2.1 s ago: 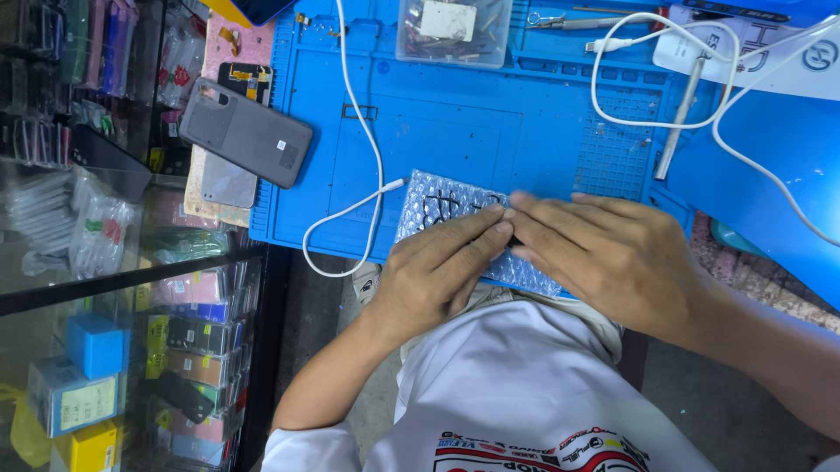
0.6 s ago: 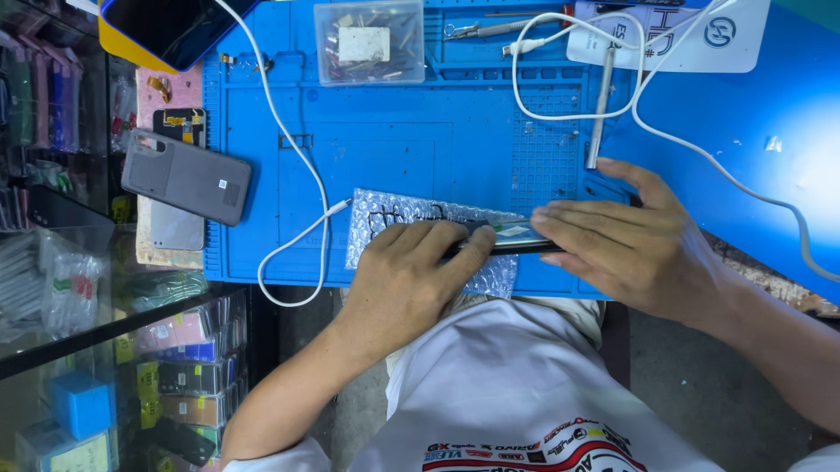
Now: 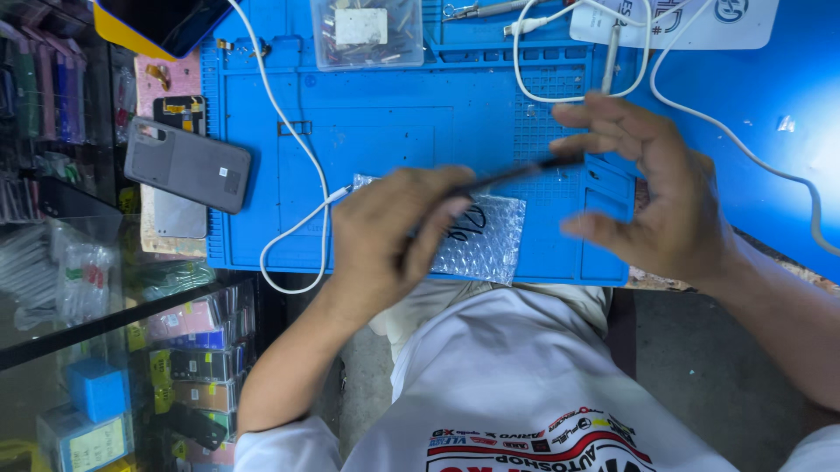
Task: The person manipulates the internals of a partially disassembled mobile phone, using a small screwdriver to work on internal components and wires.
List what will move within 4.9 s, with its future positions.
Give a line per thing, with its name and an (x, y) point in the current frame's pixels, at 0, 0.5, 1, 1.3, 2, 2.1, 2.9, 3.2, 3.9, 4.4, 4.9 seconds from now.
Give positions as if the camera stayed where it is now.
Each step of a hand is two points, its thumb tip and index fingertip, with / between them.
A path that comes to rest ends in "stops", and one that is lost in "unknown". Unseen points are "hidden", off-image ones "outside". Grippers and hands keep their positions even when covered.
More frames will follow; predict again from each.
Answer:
black smartphone with open back: (496, 180) (464, 173) (484, 273) (496, 273) (453, 233) (454, 235) (480, 218) (488, 221) (495, 215) (493, 202) (502, 197)
left hand: (461, 203)/(461, 173) (412, 221)/(406, 192) (477, 298)/(480, 240) (476, 281)/(488, 257) (435, 247)/(437, 224) (434, 248)/(437, 226) (446, 247)/(464, 219) (475, 243)/(481, 216) (476, 230)/(474, 212) (473, 218)/(473, 199) (463, 230)/(491, 201)
right hand: (568, 228)/(595, 110) (545, 184)/(531, 154) (515, 300)/(496, 255) (513, 301)/(501, 256) (478, 249)/(454, 208) (464, 258)/(447, 209) (515, 236)/(496, 205) (502, 231)/(487, 209) (526, 223)/(512, 203) (524, 211)/(519, 196) (522, 208)/(528, 179)

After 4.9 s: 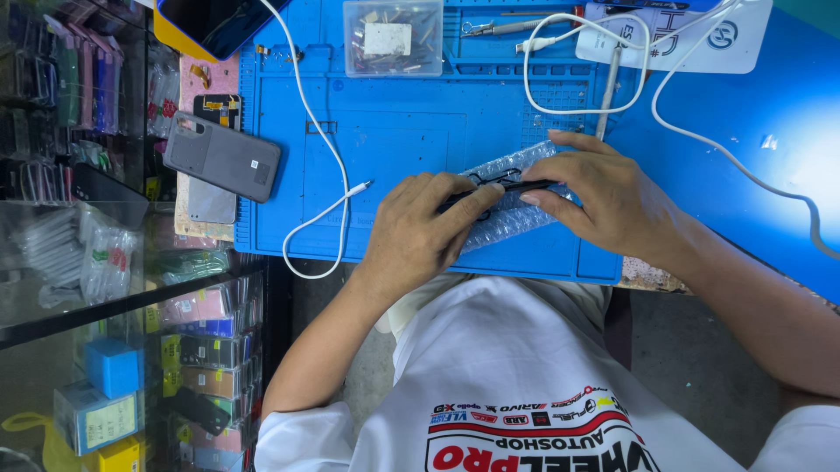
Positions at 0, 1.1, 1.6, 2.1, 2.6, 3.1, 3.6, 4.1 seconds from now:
black smartphone with open back: (509, 189) (502, 46) (485, 57) (489, 67) (528, 44) (527, 45) (521, 41) (522, 48)
left hand: (472, 219)/(499, 189) outside outside outside/(530, 6) (467, 28)/(566, 17) (482, 55)/(571, 34) (454, 36)/(556, 26) (455, 45)/(558, 36)
right hand: (528, 203)/(533, 173) (531, 123)/(506, 67) (517, 165)/(498, 89) (513, 165)/(501, 98) (572, 108)/(521, 77) (572, 108)/(517, 87) (522, 155)/(505, 80) (522, 159)/(509, 89)

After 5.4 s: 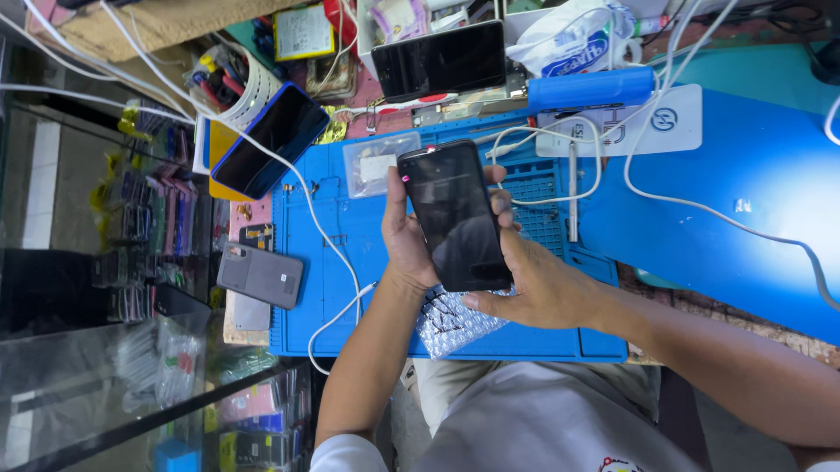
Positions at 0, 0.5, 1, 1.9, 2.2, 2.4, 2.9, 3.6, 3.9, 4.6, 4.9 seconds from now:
black smartphone with open back: (455, 216) (463, 218) (466, 207) (317, 221) (392, 198) (417, 198) (414, 196) (403, 205) (399, 207) (400, 213) (395, 218)
white charging cable: (328, 241) (328, 241) (328, 241) (266, 127) (498, 200) (511, 190) (458, 166) (483, 177) (492, 189) (488, 184) (483, 184)
left hand: (384, 168)/(496, 175) (395, 178)/(484, 163) (392, 181)/(486, 163) (260, 231)/(336, 180) (339, 209)/(415, 163) (374, 213)/(441, 166) (401, 220)/(422, 168) (371, 224)/(421, 172) (361, 222)/(417, 169) (356, 227)/(427, 183) (352, 232)/(422, 181)
right hand: (469, 303)/(482, 200) (489, 301)/(463, 227) (494, 285)/(471, 212) (415, 287)/(413, 273) (627, 173)/(615, 164) (689, 189)/(666, 171) (565, 229)/(548, 201) (523, 277)/(519, 254) (477, 302)/(476, 283) (489, 288)/(491, 271) (486, 293)/(488, 275)

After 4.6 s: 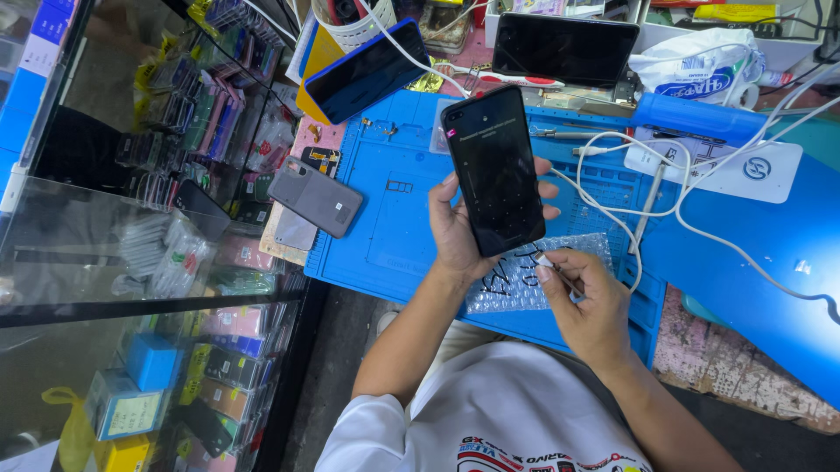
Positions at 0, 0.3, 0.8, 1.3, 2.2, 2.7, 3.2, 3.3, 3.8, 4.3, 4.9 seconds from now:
black smartphone with open back: (493, 170) (489, 173) (489, 175) (492, 183) (539, 163) (532, 163) (536, 166) (537, 168) (530, 171) (528, 173) (513, 151)
white charging cable: (564, 178) (560, 177) (561, 182) (560, 189) (581, 204) (579, 195) (482, 162) (481, 164) (474, 161) (473, 163) (564, 225)
left hand: (448, 171)/(528, 151) (446, 173)/(525, 147) (445, 170)/(518, 142) (447, 176)/(511, 146) (487, 153)/(572, 156) (486, 161)/(567, 158) (490, 162)/(562, 165) (490, 164)/(564, 164) (480, 161)/(560, 180) (481, 161)/(561, 161) (524, 187)/(547, 147)
right hand: (543, 272)/(550, 256) (539, 275)/(547, 259) (524, 277)/(533, 266) (525, 272)/(536, 266) (554, 259)/(600, 161) (542, 254)/(586, 153) (544, 258)/(584, 158) (545, 257)/(583, 157) (543, 259)/(577, 166) (541, 259)/(573, 170) (555, 241)/(608, 154)

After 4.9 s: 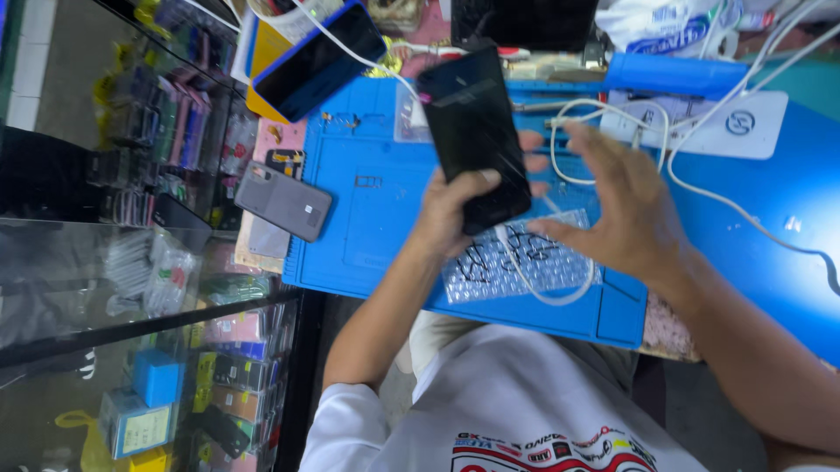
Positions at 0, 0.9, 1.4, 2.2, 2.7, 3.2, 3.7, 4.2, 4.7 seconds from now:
black smartphone with open back: (474, 139) (508, 251) (500, 260) stops
white charging cable: (549, 203) (320, 195) stops
clear plastic parts box: (413, 113) (413, 113) (429, 106) (550, 64) stops
silver screwdriver with red cap: (541, 102) (541, 102) (541, 102) (541, 102) (541, 102) (541, 102) (561, 98) (609, 172) (601, 154)
looped white cable: (667, 160) (667, 160) (667, 160) (667, 160) (667, 160) (695, 101) (692, 86) (677, 131) (677, 131)
flat metal stick: (623, 160) (623, 160) (623, 160) (623, 160) (623, 160) (623, 160) (637, 154) (604, 203) (604, 203)
left hand: (492, 175)/(514, 127) (498, 282)/(509, 213) (403, 140)/(418, 71) (425, 133)/(438, 113) (414, 162)/(439, 130) (434, 154)/(452, 124) (529, 108)/(524, 100) (450, 164)/(454, 146) (424, 147)/(436, 134)
right hand: (534, 226)/(576, 130) (556, 471)/(522, 449) outside/(545, 459) (576, 175)/(573, 151) (584, 177)/(588, 138) (630, 141)/(627, 133) (653, 114)/(662, 102) (606, 156)/(629, 133) (589, 158)/(612, 122)

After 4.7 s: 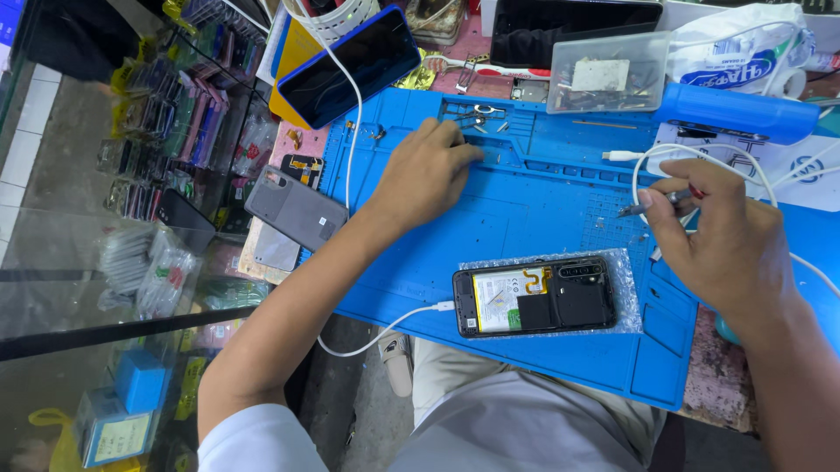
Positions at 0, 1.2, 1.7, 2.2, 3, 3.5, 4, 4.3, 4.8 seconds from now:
silver screwdriver with red cap: (664, 201) (664, 205) (659, 206) (700, 257) (681, 283) (645, 264) (621, 261) (614, 254) (595, 249)
left hand: (461, 166)/(476, 153) (468, 163)/(477, 151) (485, 159)/(480, 153) (528, 214)/(541, 218) (575, 287)/(599, 271) (565, 287)/(599, 262) (574, 342)/(562, 261) (495, 198)/(501, 184) (502, 156)/(493, 156)
right hand: (647, 200)/(682, 168) (645, 204)/(680, 171) (642, 217)/(689, 176) (666, 245)/(703, 238) (649, 283)/(713, 254) (622, 272)/(655, 244) (609, 269)/(627, 235) (592, 261)/(610, 225) (581, 260)/(601, 222)

